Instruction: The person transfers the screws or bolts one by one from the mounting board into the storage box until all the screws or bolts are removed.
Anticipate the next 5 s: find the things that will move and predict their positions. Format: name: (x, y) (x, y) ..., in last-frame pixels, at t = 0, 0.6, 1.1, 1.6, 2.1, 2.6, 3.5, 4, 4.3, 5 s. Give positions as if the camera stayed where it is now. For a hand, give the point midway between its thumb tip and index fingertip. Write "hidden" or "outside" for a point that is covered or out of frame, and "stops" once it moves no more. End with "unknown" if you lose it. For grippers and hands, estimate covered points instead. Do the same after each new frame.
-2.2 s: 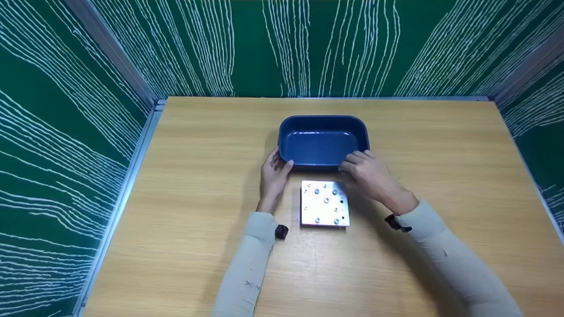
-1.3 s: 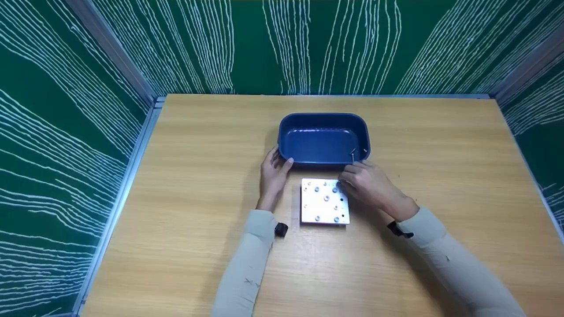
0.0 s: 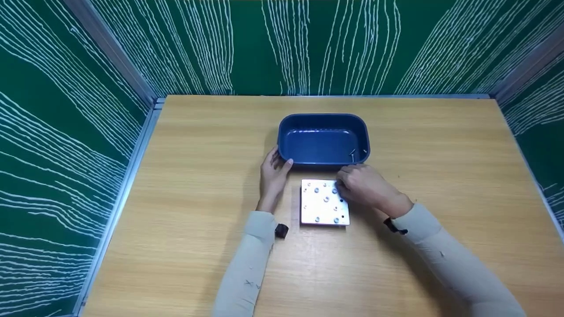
small silver screw: hidden hidden (337, 183) (338, 184) (338, 184) (338, 184) (343, 167) (345, 159) (348, 154) hidden
right hand: (349, 181) (347, 182) (345, 184) (345, 184) (346, 185) (348, 184) (351, 162) (354, 153) (355, 147) (355, 140)

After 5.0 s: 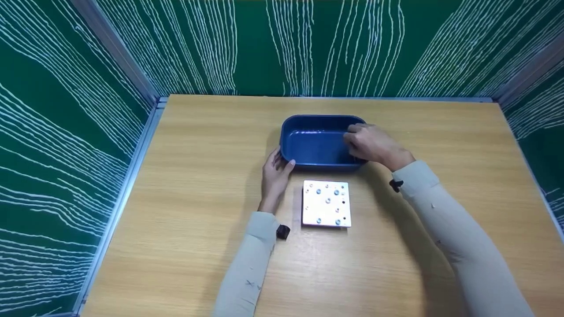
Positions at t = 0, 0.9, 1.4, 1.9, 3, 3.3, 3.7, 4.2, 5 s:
right hand: (357, 142) (357, 143) (357, 144) (360, 146) (352, 141) (347, 145) (342, 156) (337, 168) (337, 184)

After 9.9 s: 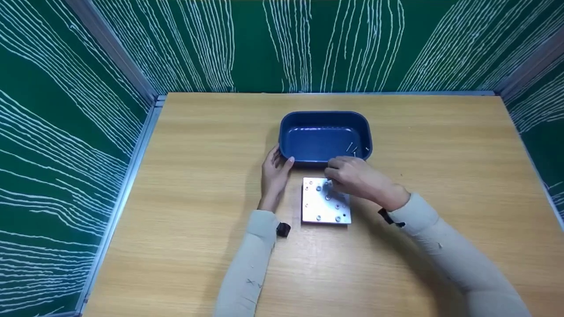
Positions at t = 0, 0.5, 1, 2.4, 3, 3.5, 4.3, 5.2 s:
small silver screw: (330, 181) (335, 176) (338, 164) (344, 153) (347, 150) (348, 149) hidden hidden
right hand: (339, 179) (343, 172) (351, 163) (358, 151) (360, 148) (359, 145) (356, 140) (356, 139)

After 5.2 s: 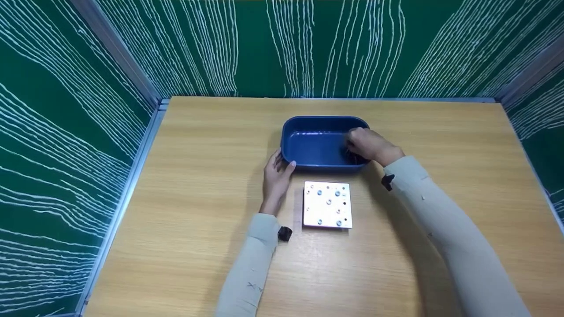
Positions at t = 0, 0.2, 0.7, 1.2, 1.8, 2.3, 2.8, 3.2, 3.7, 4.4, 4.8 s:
right hand: (357, 144) (357, 143) (358, 146) (358, 147) (355, 144) (348, 148) (341, 158) (334, 169) (327, 176) (322, 183) (320, 183)

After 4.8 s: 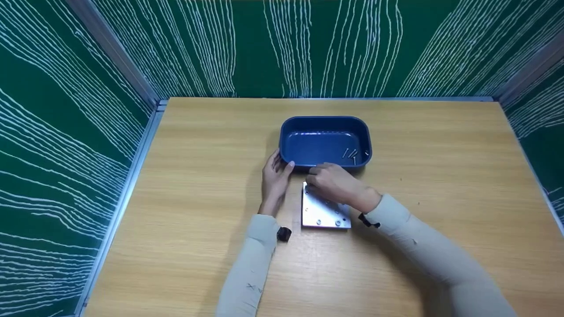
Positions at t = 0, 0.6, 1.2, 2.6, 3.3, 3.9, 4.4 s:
small silver screw: (310, 187) (309, 187) (308, 186) (309, 187) (319, 180) (330, 166) (337, 160)
right hand: (318, 184) (316, 184) (317, 186) (319, 185) (327, 178) (339, 163) (345, 158)

